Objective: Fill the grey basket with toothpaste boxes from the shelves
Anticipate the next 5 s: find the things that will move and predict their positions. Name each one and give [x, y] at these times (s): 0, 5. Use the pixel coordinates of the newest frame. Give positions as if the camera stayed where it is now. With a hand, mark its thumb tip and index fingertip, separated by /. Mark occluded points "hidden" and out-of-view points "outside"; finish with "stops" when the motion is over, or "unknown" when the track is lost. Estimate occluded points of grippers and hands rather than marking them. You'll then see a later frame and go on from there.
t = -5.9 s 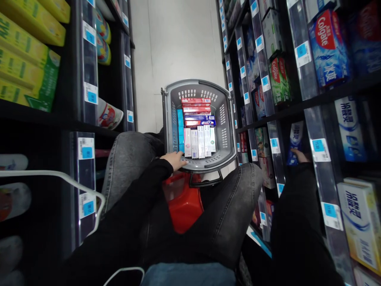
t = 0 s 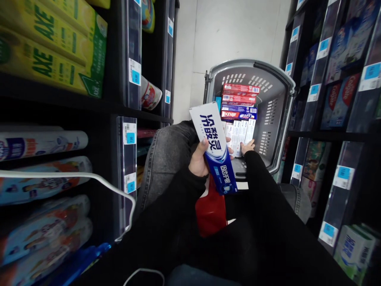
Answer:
grey shopping basket: [249, 119] [234, 108]
blue and white toothpaste box: [214, 148] [259, 105]
left hand: [207, 136]/[223, 128] [244, 164]/[246, 166]

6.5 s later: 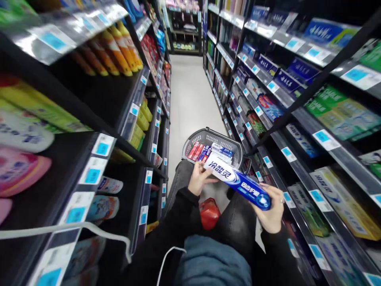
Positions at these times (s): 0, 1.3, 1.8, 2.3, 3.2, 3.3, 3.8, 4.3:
grey shopping basket: [213, 153] [213, 153] [212, 152] [210, 158] [209, 170] stops
blue and white toothpaste box: [237, 180] [231, 201] [232, 196] [236, 179] [214, 159] stops
left hand: [214, 168]/[208, 165] [238, 210]/[227, 184] [210, 154]/[209, 155] [212, 174]/[211, 173] [209, 193]/[209, 188] stops
right hand: [252, 197]/[263, 188] [241, 222]/[233, 207] [234, 203]/[231, 201] [232, 185]/[235, 181] unknown

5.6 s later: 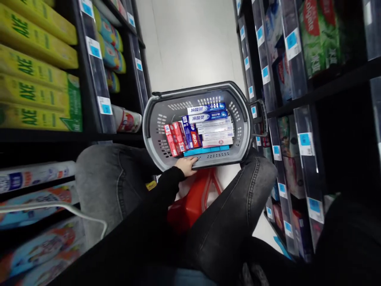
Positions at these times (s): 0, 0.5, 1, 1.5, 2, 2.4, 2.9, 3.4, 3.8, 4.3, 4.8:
blue and white toothpaste box: hidden hidden hidden [335, 123] [340, 134] [252, 185] [214, 133] [211, 128] [210, 128] [212, 129] [213, 129]

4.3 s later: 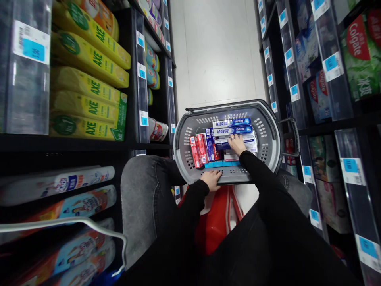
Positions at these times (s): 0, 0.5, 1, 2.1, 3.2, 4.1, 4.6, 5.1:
grey shopping basket: [227, 142] [228, 142] [228, 142] [224, 143] [222, 131] [217, 138] stops
blue and white toothpaste box: [233, 141] [235, 140] [233, 133] [232, 132] [234, 127] stops
left hand: [220, 186]/[221, 174] [220, 186]/[220, 174] [220, 187]/[220, 175] [218, 184]/[220, 173] [220, 194]/[216, 185] [228, 210]/[236, 192] [220, 203]/[230, 194] [223, 203]/[225, 184]
right hand: [231, 141]/[230, 141] [233, 145]/[232, 140] [233, 137]/[231, 134] [210, 144]/[207, 139] [364, 224]/outside outside outside outside

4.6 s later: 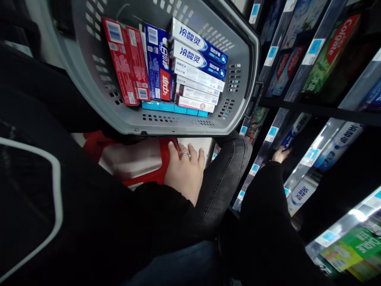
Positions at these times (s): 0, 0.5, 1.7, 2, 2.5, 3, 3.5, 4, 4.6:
grey shopping basket: [164, 64] [164, 64] [164, 64] [164, 64] [164, 64] [164, 64] [164, 64] [164, 64] [180, 82]
blue and white toothpaste box: [295, 132] [286, 134] [278, 135] stops
green and white toothpaste box: hidden hidden [256, 186] [238, 209] outside outside outside [204, 168] [204, 103]
left hand: [195, 165]/[200, 153] [194, 163]/[193, 141] [180, 154]/[174, 143] [221, 207]/[225, 169] outside outside outside [173, 181]/[184, 165] [152, 138]/[155, 124]
right hand: [281, 146]/[292, 146] [276, 152]/[284, 150] [255, 186]/[257, 181] [244, 215]/[240, 197] [280, 285]/[271, 256] outside/[291, 281] outside [222, 175]/[223, 165] [209, 104]/[202, 96]

